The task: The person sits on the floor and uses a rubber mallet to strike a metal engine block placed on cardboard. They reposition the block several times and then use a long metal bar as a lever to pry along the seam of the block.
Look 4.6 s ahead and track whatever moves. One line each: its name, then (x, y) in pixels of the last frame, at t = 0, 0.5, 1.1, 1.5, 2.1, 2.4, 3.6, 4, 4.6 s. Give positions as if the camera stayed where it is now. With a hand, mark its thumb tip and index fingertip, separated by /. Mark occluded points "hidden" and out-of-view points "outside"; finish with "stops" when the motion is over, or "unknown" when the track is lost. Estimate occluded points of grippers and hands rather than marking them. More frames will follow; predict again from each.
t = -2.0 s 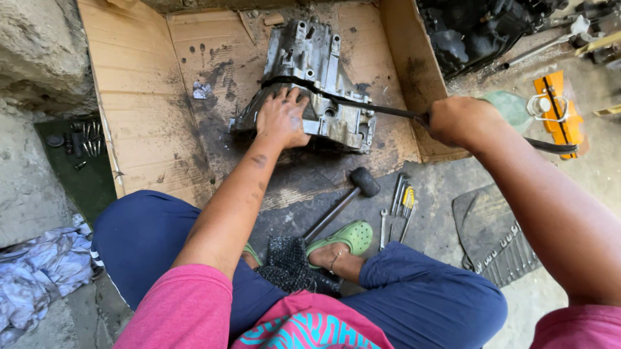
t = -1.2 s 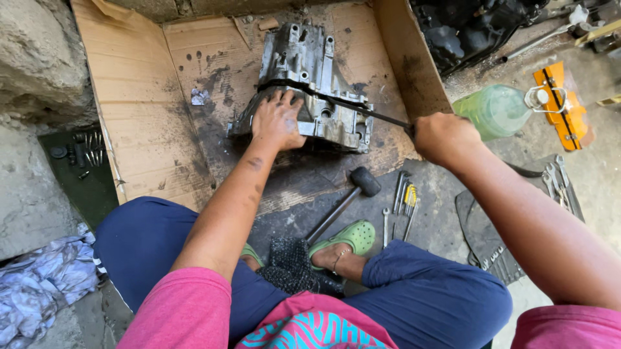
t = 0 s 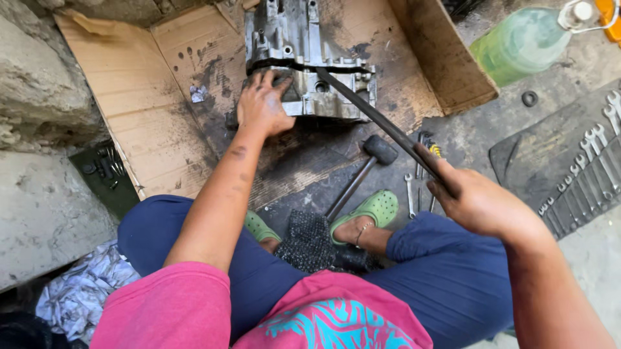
long dark metal pry bar: (403, 141) (395, 128) (417, 20) (407, 16) (362, 137) (384, 122) (480, 40) (463, 39) (449, 111)
left hand: (290, 114)/(291, 78) (291, 112)/(286, 77) (287, 117)/(285, 78) (289, 117)/(285, 79) (286, 118)/(285, 80) (282, 113)/(284, 75) (267, 131)/(272, 87) (272, 129)/(278, 85) (274, 129)/(278, 86)
right hand: (424, 190)/(419, 156) (452, 158)/(434, 175) outside outside (376, 185)/(379, 197) (420, 156)/(417, 174) outside/(556, 39) outside/(532, 24) (507, 120)/(504, 133)

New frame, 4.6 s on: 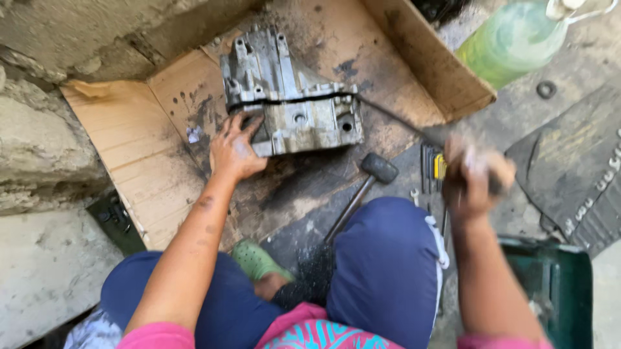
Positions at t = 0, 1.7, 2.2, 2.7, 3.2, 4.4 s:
long dark metal pry bar: (422, 134) (407, 42) (414, 55) (417, 78) (420, 79) (405, 57)
right hand: (486, 140)/(487, 152) outside (441, 9)/(440, 19) (437, 54)/(439, 61) (453, 50)/(452, 59) (422, 6)/(415, 18)

